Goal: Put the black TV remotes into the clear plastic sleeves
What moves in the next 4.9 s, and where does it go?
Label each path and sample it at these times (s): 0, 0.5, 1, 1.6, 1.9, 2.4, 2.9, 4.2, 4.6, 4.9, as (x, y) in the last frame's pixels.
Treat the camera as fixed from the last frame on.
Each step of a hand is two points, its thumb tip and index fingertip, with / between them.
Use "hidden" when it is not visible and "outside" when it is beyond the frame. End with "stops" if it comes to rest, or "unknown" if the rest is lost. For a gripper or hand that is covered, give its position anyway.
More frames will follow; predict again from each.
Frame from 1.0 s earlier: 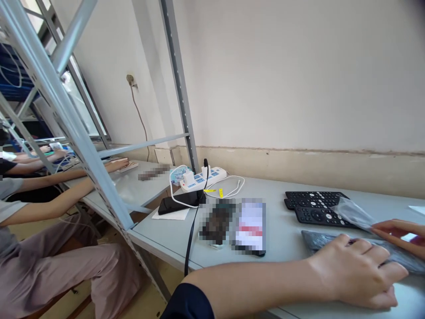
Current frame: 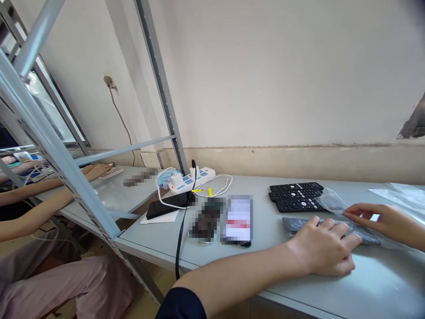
clear plastic sleeve: (345, 211) (346, 211) (354, 212) (355, 211) (354, 211) (354, 211) (354, 211) (351, 211) (348, 215) (347, 216)
left hand: (354, 254)/(347, 240) (352, 253)/(349, 240) (310, 206)/(305, 196) (211, 231)/(211, 224) (209, 231)/(212, 224) (211, 230)/(206, 216) (213, 230)/(196, 214) (213, 230)/(198, 215) (215, 232)/(203, 216) (215, 235)/(203, 218)
right hand: (343, 213)/(343, 218) (343, 213)/(342, 218) (352, 203)/(354, 216) (370, 201)/(364, 212) (368, 201)/(364, 213) (369, 202)/(364, 214) (367, 202)/(363, 215) (351, 211)/(357, 220) (345, 219)/(344, 221) (346, 220)/(346, 223)

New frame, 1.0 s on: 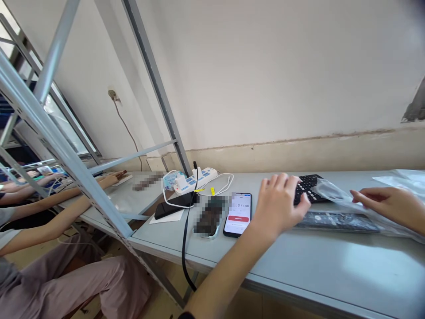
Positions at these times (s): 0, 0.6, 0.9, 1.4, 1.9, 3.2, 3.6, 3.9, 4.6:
left hand: (302, 197)/(298, 187) (212, 226)/(212, 220) (211, 226)/(213, 220) (212, 225)/(207, 213) (214, 225)/(197, 211) (215, 225)/(200, 212) (216, 227)/(204, 213) stops
right hand: (346, 191)/(353, 204) (360, 188)/(361, 200) (359, 188)/(361, 200) (359, 189)/(361, 201) (357, 189)/(360, 203) (343, 199)/(355, 208) (339, 207)/(342, 210) (342, 208)/(344, 212) (343, 207)/(342, 209)

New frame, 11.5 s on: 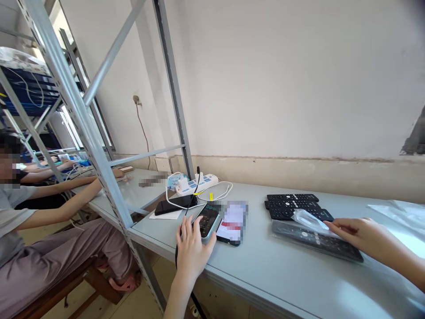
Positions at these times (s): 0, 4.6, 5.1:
left hand: (208, 230)/(202, 219) (209, 232)/(205, 220) (216, 234)/(212, 215)

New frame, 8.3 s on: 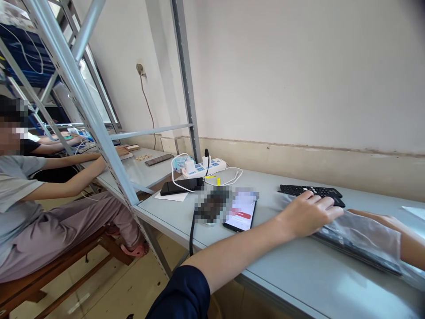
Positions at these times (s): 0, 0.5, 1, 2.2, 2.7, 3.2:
clear plastic sleeve: (355, 233) (359, 234) (367, 236) (358, 234) (363, 247) (337, 217)
black TV remote: (325, 211) (335, 213) hidden (324, 211) (339, 201) (360, 188)
left hand: (318, 213)/(329, 213) (352, 252)/(353, 214) (235, 221)/(235, 205) (362, 260)/(333, 232) (369, 265)/(351, 237) (320, 213)/(326, 216)
right hand: (351, 228)/(341, 220) (361, 226)/(337, 214) unknown

